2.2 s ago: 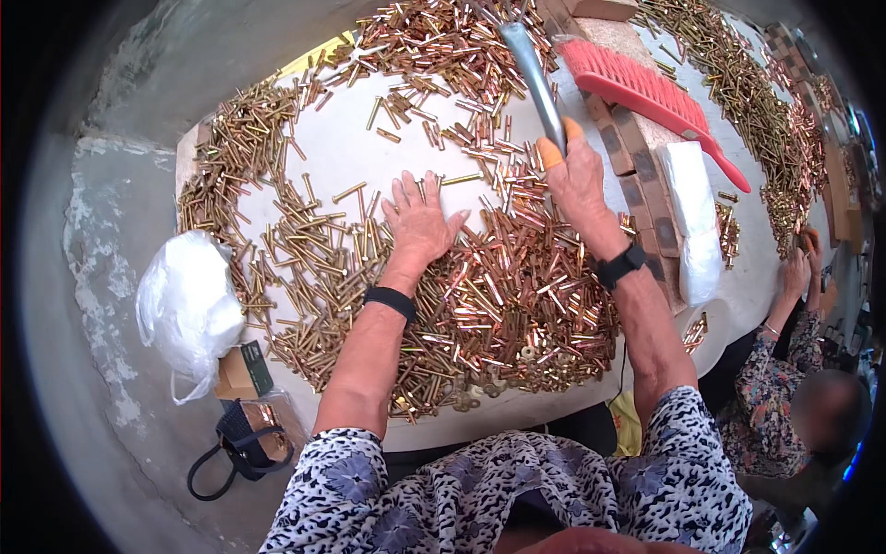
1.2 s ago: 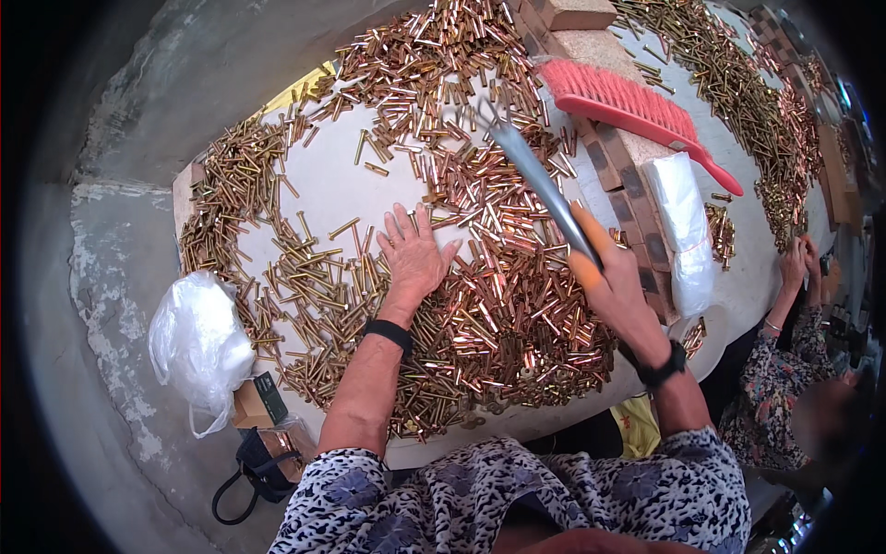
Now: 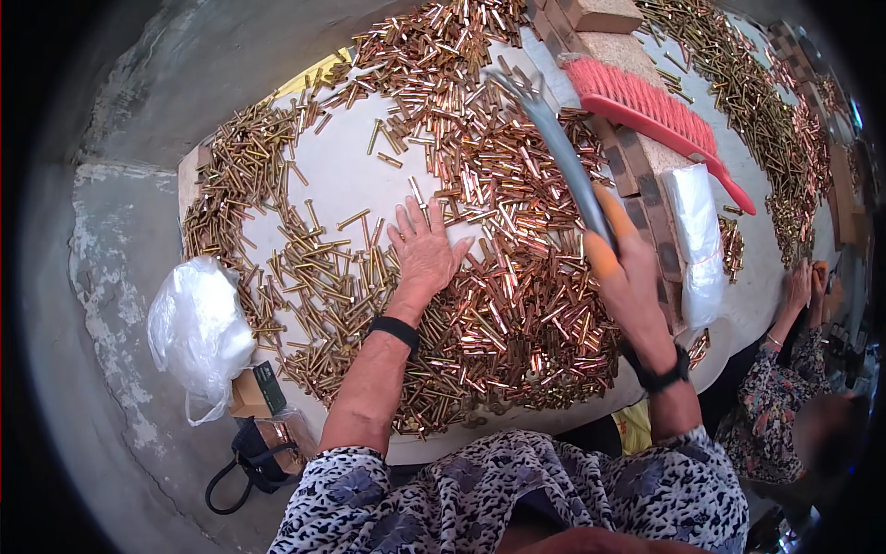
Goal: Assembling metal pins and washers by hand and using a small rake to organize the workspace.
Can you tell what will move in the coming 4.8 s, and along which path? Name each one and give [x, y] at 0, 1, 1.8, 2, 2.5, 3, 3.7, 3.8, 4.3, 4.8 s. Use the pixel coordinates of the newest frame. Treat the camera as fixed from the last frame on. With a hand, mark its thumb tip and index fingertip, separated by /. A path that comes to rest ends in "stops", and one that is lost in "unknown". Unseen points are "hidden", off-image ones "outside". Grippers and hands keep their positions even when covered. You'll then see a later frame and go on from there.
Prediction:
small hand rake with gray handle: [559, 150] [477, 118] [586, 222] [607, 181] [628, 284] [640, 328] [641, 327] [644, 328] [638, 338] [593, 302]
heap of copper-colored metal sleeves: [485, 145] [500, 181] [513, 254] [527, 223] [543, 254] [562, 285] [555, 289] [561, 286] [578, 273] [565, 264]
left hand: [467, 239]/[428, 200] [473, 236]/[435, 196] [409, 138]/[374, 122] [481, 160]/[453, 130] [533, 224]/[502, 184] [561, 295]/[536, 244] [568, 305]/[539, 258] [575, 313]/[549, 261] [578, 349]/[577, 305] [548, 339]/[530, 317]
right hand: [592, 233]/[599, 187] [515, 183]/[507, 140] [607, 275]/[611, 233] [613, 216]/[621, 180] [628, 331]/[645, 293] [634, 375]/[652, 345] [638, 370]/[658, 340] [639, 370]/[656, 340] [636, 364]/[650, 343] [614, 335]/[622, 307]

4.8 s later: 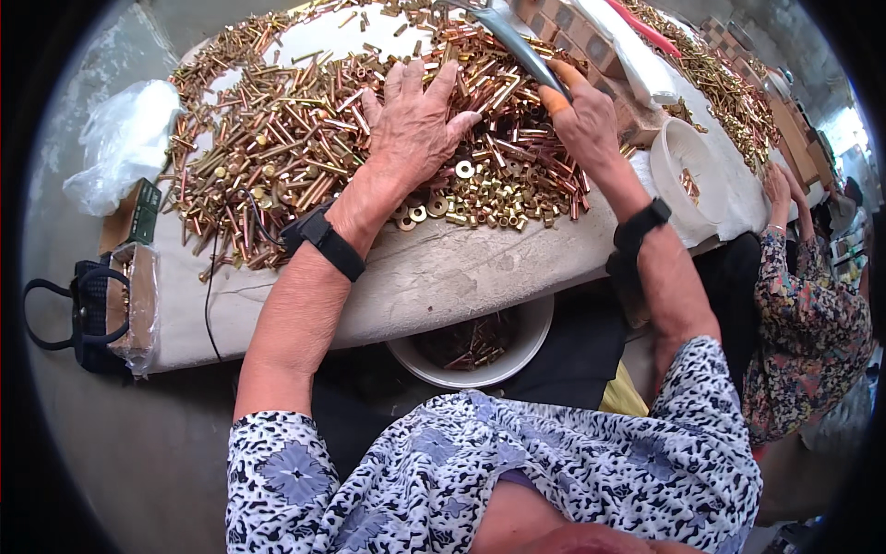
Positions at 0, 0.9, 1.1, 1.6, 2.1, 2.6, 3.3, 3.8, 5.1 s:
small hand rake with gray handle: [515, 44] [578, 83] [575, 82] [605, 135] stops
heap of copper-colored metal sleeves: [496, 104] [518, 132] stops
left hand: [474, 117]/[449, 63] [452, 113]/[423, 59] [405, 87]/[372, 32] outside [204, 218]/[201, 206] [223, 220]/[216, 210] [234, 231]/[228, 227] [244, 173]/[239, 177] [407, 249]/[421, 265]
right hand: [551, 83]/[552, 67] [597, 137]/[608, 111] [600, 144]/[611, 118] [461, 230]/[458, 185] [436, 236]/[428, 201] [461, 196]/[461, 178] [484, 191]/[482, 180] [514, 161]/[513, 149] [455, 261]/[458, 251]

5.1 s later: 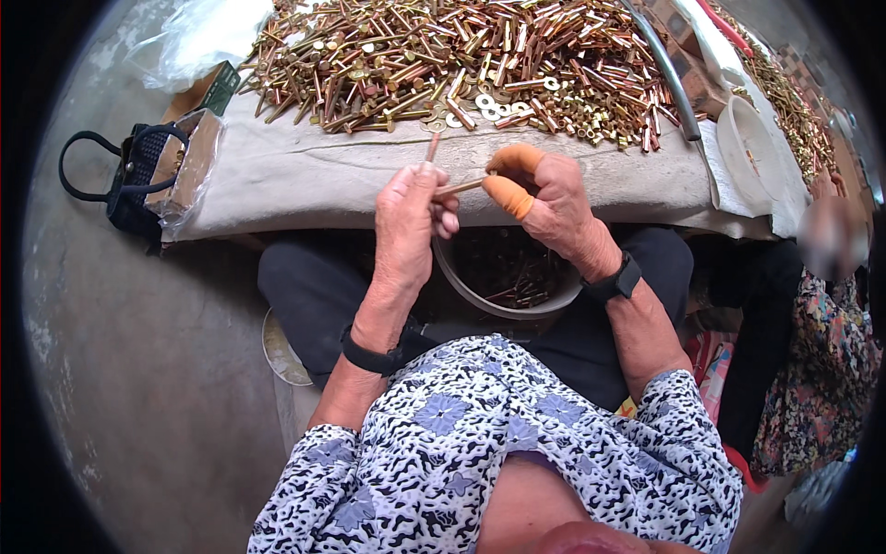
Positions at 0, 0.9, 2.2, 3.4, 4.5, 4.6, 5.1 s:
pair of brass pins: [440, 173] [413, 162] [422, 161] [454, 180] [481, 180] stops
brass washer: hidden [449, 115] [427, 169] [457, 192] hidden hidden hidden
copper-colored metal sleeve: [461, 115] hidden [459, 103] [476, 190] [496, 182] stops
left hand: [433, 166]/[450, 182] [411, 176]/[427, 169] [416, 174]/[426, 178] [454, 190]/[463, 189] [481, 191]/[485, 206] stops
right hand: [486, 184]/[491, 171] [462, 122]/[457, 106] [473, 111]/[483, 104] [493, 177]/[493, 173] [534, 165]/[526, 150] [532, 172]/[520, 154] [518, 177]/[512, 158]

